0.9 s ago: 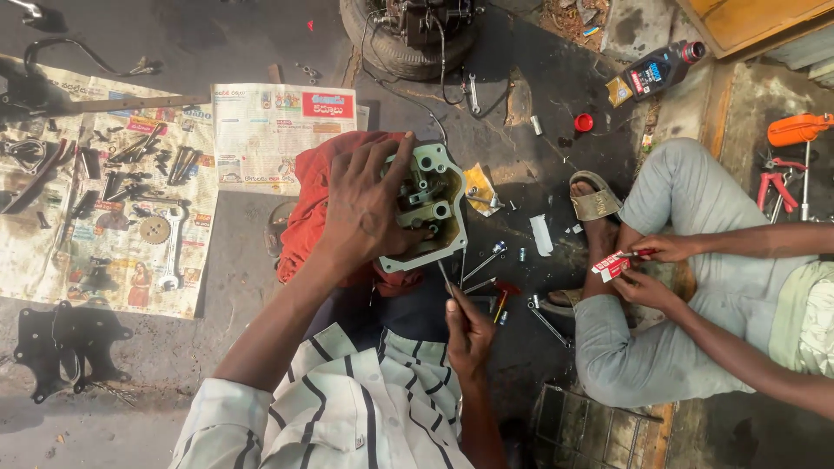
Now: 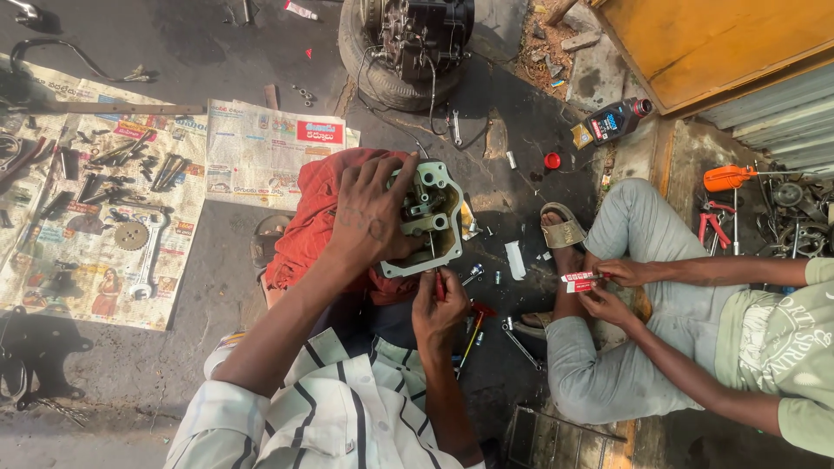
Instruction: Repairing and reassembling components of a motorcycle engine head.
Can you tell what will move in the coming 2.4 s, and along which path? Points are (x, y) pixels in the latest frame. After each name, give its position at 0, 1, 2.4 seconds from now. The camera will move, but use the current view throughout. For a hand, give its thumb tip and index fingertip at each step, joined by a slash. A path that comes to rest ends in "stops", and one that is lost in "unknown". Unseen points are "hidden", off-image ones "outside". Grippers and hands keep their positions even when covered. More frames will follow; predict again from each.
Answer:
red-handled screwdriver: (437, 270) (455, 291) (434, 259)
right hand: (429, 267)/(431, 275) (447, 288)/(448, 291) (431, 269)/(426, 265)

